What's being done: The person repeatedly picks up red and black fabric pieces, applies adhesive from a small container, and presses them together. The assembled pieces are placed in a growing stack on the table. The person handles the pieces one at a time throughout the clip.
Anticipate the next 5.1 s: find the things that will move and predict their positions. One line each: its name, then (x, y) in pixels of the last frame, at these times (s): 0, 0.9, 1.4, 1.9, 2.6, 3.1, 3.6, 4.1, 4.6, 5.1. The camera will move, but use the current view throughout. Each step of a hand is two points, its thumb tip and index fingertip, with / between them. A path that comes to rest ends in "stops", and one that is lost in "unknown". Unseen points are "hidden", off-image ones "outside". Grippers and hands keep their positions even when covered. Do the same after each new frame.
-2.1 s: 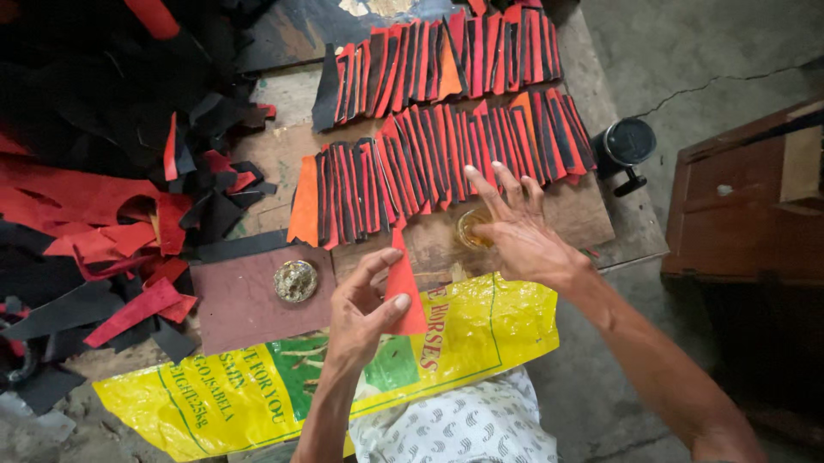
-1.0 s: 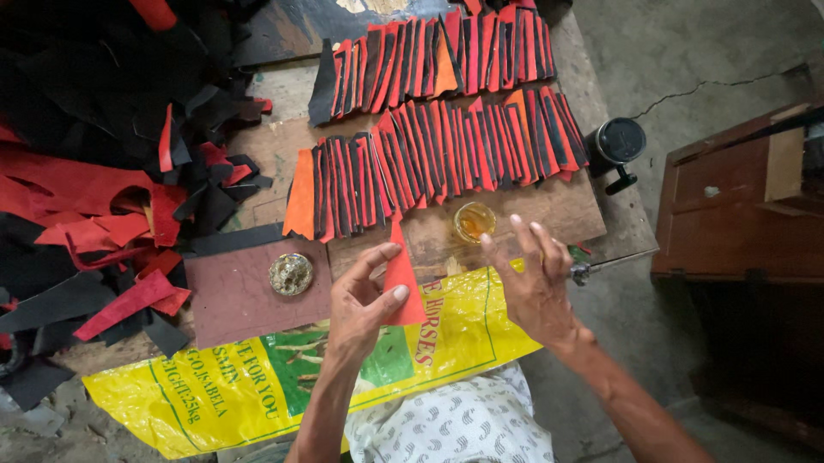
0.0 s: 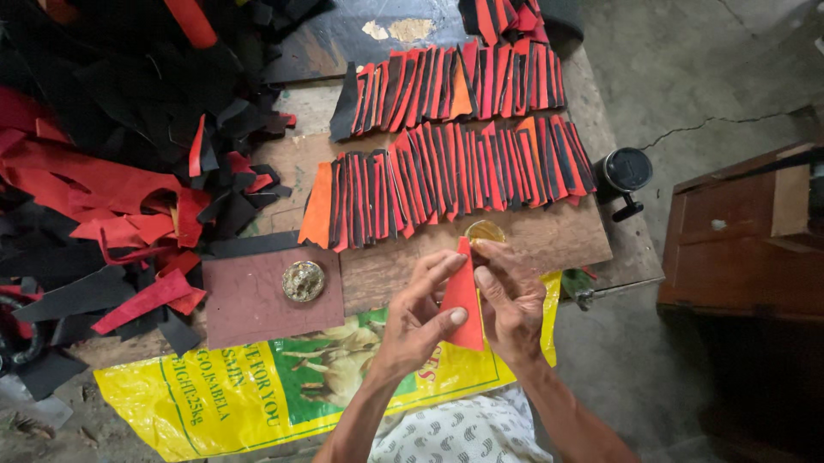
red triangular fabric piece: (463, 300) (448, 284) (439, 275) (427, 265) (430, 278) (436, 291) (443, 289) (435, 291) (436, 292) (431, 285)
left hand: (464, 314)/(461, 259) (451, 298)/(445, 243) (443, 290)/(434, 236) (436, 281)/(413, 224) (428, 298)/(426, 242) (433, 304)/(433, 250) (443, 301)/(440, 246) (426, 309)/(439, 253) (430, 306)/(437, 253) (434, 293)/(431, 241)
right hand: (483, 274)/(484, 249) (475, 286)/(467, 270) (468, 302)/(460, 280) (455, 308)/(455, 289) (477, 284)/(467, 256) (471, 265)/(459, 227) (462, 272)/(452, 222) (476, 268)/(458, 236) (485, 264)/(458, 237) (486, 278)/(464, 273)

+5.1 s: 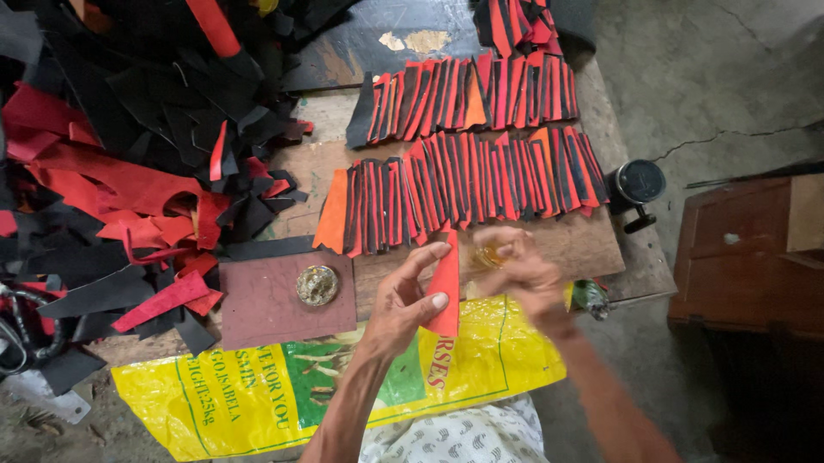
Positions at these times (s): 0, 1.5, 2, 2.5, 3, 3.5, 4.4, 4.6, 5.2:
red triangular fabric piece: (445, 288) (369, 133) (361, 125) stops
black fabric strip: (483, 24) (483, 24) (491, 5) (457, 87) (479, 234) (477, 268) (432, 299) (430, 313) (435, 309)
left hand: (449, 296)/(447, 245) (364, 140)/(361, 120) (346, 132)/(347, 108) (391, 149)/(396, 138) (460, 224)/(460, 206) (455, 248)/(458, 236) (440, 307)/(436, 276) (440, 313)/(441, 271) (439, 304)/(440, 264)
right hand: (501, 283)/(479, 278) (554, 98)/(562, 63) (503, 20)/outside (493, 45)/(497, 32) (492, 240)/(520, 177) (499, 300)/(527, 240) (534, 291)/(506, 259) (523, 274)/(509, 263) (537, 287)/(525, 256)

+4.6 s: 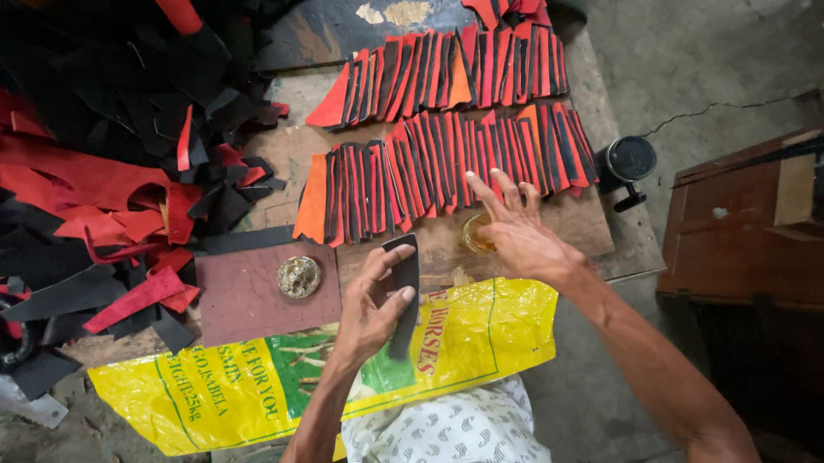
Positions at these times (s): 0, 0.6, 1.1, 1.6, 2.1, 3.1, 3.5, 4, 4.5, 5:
black fabric strip: (404, 296) (409, 292) (417, 293) (427, 294) (436, 308) (439, 315) (439, 313) (436, 304) (444, 302) (444, 298)
left hand: (412, 295)/(412, 252) (411, 286)/(411, 245) (422, 289)/(416, 244) (431, 290)/(424, 245) (439, 299)/(433, 248) (447, 306)/(443, 252) (446, 304)/(442, 250) (443, 295)/(435, 242) (450, 294)/(442, 242) (447, 287)/(432, 233)
right hand: (499, 252)/(484, 242) (512, 264)/(497, 233) (519, 276)/(498, 263) (519, 252)/(508, 231) (514, 275)/(516, 244) (465, 279)/(462, 252) (468, 284)/(462, 258) (485, 294)/(472, 273) (473, 282)/(462, 245) (471, 300)/(458, 262)

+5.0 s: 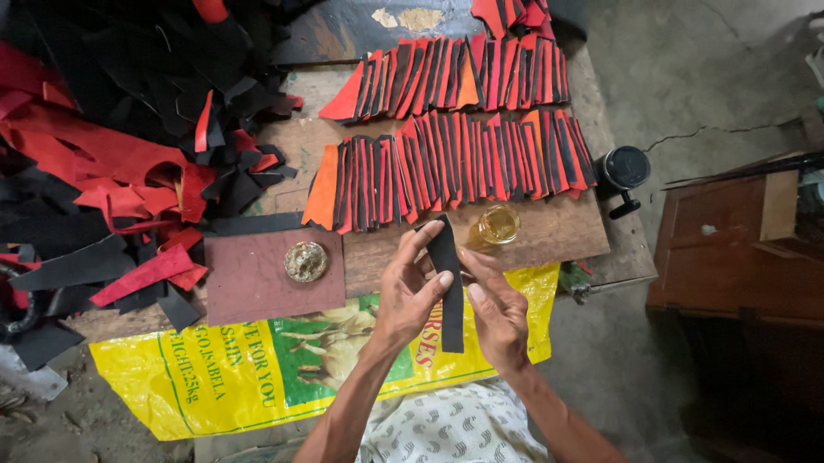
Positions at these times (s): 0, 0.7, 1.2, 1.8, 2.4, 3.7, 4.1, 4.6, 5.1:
black fabric strip: (451, 283) (406, 276) (404, 293) (400, 290) (403, 292) (444, 290) (443, 290) (441, 290) (434, 281)
small glass jar of amber adhesive: (494, 226) (494, 226) (493, 232) (473, 234) stops
left hand: (452, 276)/(439, 224) (410, 273)/(390, 226) (406, 283)/(389, 236) (400, 282)/(384, 235) (404, 282)/(386, 236) (444, 291)/(431, 229) (441, 289)/(431, 229) (440, 284)/(431, 229) (434, 273)/(427, 234)
right hand: (474, 290)/(463, 253) (519, 255)/(521, 237) (480, 257)/(495, 181) (483, 265)/(477, 231) (501, 262)/(483, 247) (460, 296)/(458, 264) (465, 297)/(456, 272) (465, 306)/(462, 262) (493, 311)/(474, 293)

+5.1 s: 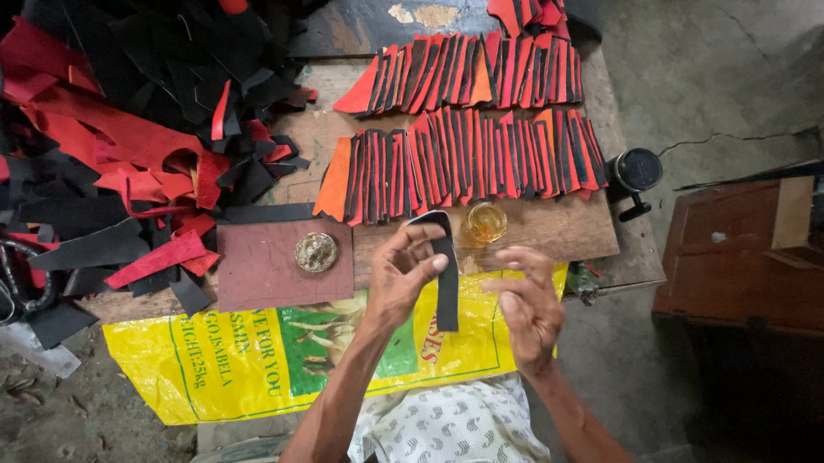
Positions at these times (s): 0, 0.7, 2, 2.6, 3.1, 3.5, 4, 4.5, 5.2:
black fabric strip: (445, 270) (444, 254) (426, 234) (435, 269) (431, 275) (390, 216) (354, 83) (358, 91) (356, 100)
left hand: (446, 261)/(440, 224) (449, 273)/(437, 211) (435, 269)/(409, 195) (428, 296)/(443, 230) (430, 307)/(448, 230) (381, 242)/(401, 167) (342, 102)/(345, 81) (351, 111)/(352, 90) (352, 117)/(364, 49)
right hand: (504, 298)/(487, 280) (493, 295)/(478, 277) (471, 314)/(468, 279) (480, 257)/(473, 215) (511, 212)/(516, 169) (406, 166)/(389, 98) (364, 37)/outside (366, 54)/(355, 20) outside

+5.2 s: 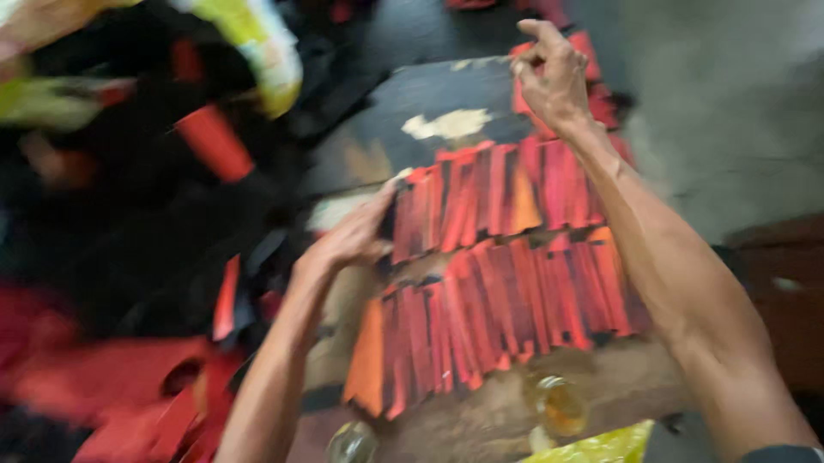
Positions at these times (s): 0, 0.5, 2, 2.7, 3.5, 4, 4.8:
black fabric strip: (388, 225) (400, 226) hidden (413, 257) stops
long red fabric strip: (525, 87) (532, 87) (535, 112) outside outside outside outside
left hand: (388, 250)/(391, 177) (391, 252)/(397, 188) (448, 265)/(448, 207) outside/(504, 430) outside/(498, 448) outside/(527, 452) outside/(579, 449)
right hand: (523, 65)/(524, 32) (536, 112)/(554, 54) (561, 140)/(591, 68) (601, 453)/(594, 380) (620, 441)/(594, 413) outside/(624, 433) outside/(597, 427)

